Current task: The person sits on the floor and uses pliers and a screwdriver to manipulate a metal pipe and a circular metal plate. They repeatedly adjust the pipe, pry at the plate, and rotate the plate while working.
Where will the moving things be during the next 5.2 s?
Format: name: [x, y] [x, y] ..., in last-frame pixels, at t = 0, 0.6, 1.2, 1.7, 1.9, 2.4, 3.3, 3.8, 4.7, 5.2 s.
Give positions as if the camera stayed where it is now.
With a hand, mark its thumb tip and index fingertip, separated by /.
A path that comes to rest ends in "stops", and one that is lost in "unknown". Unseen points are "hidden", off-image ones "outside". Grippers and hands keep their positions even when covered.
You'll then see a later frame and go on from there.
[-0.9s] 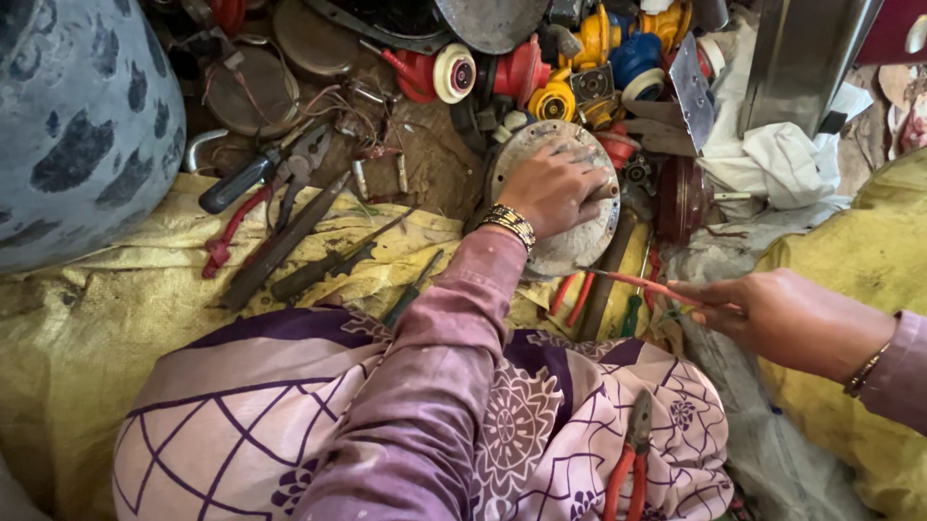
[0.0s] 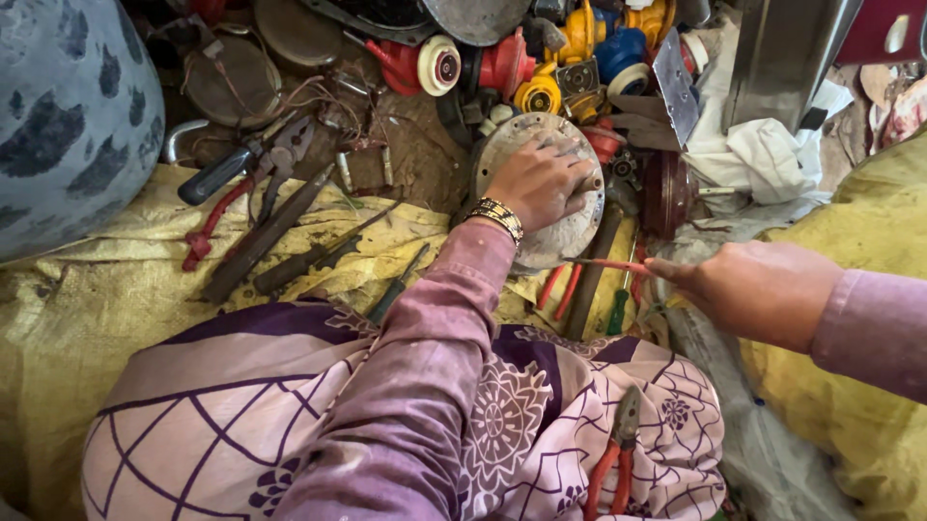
red-handled screwdriver: [645, 269] [640, 258] [660, 276] [662, 259] [662, 261] [667, 251] [665, 273] [666, 274] [661, 287] [683, 277]
left hand: [584, 205]/[586, 166] [586, 205]/[584, 175] [589, 198]/[579, 178] [586, 199]/[586, 170] [589, 198]/[585, 173] [587, 201]/[582, 176] [587, 203]/[586, 174] [586, 204]/[588, 170] [578, 213]/[583, 173] [590, 251]/[609, 239]
right hand: [683, 293]/[648, 270] [704, 275]/[649, 246] [688, 294]/[693, 296] [730, 268]/[722, 270] [700, 278]/[678, 263] [713, 268]/[705, 252] [732, 302]/[744, 289] [712, 305]/[721, 291] [724, 320]/[723, 276] [640, 303]/[633, 303]

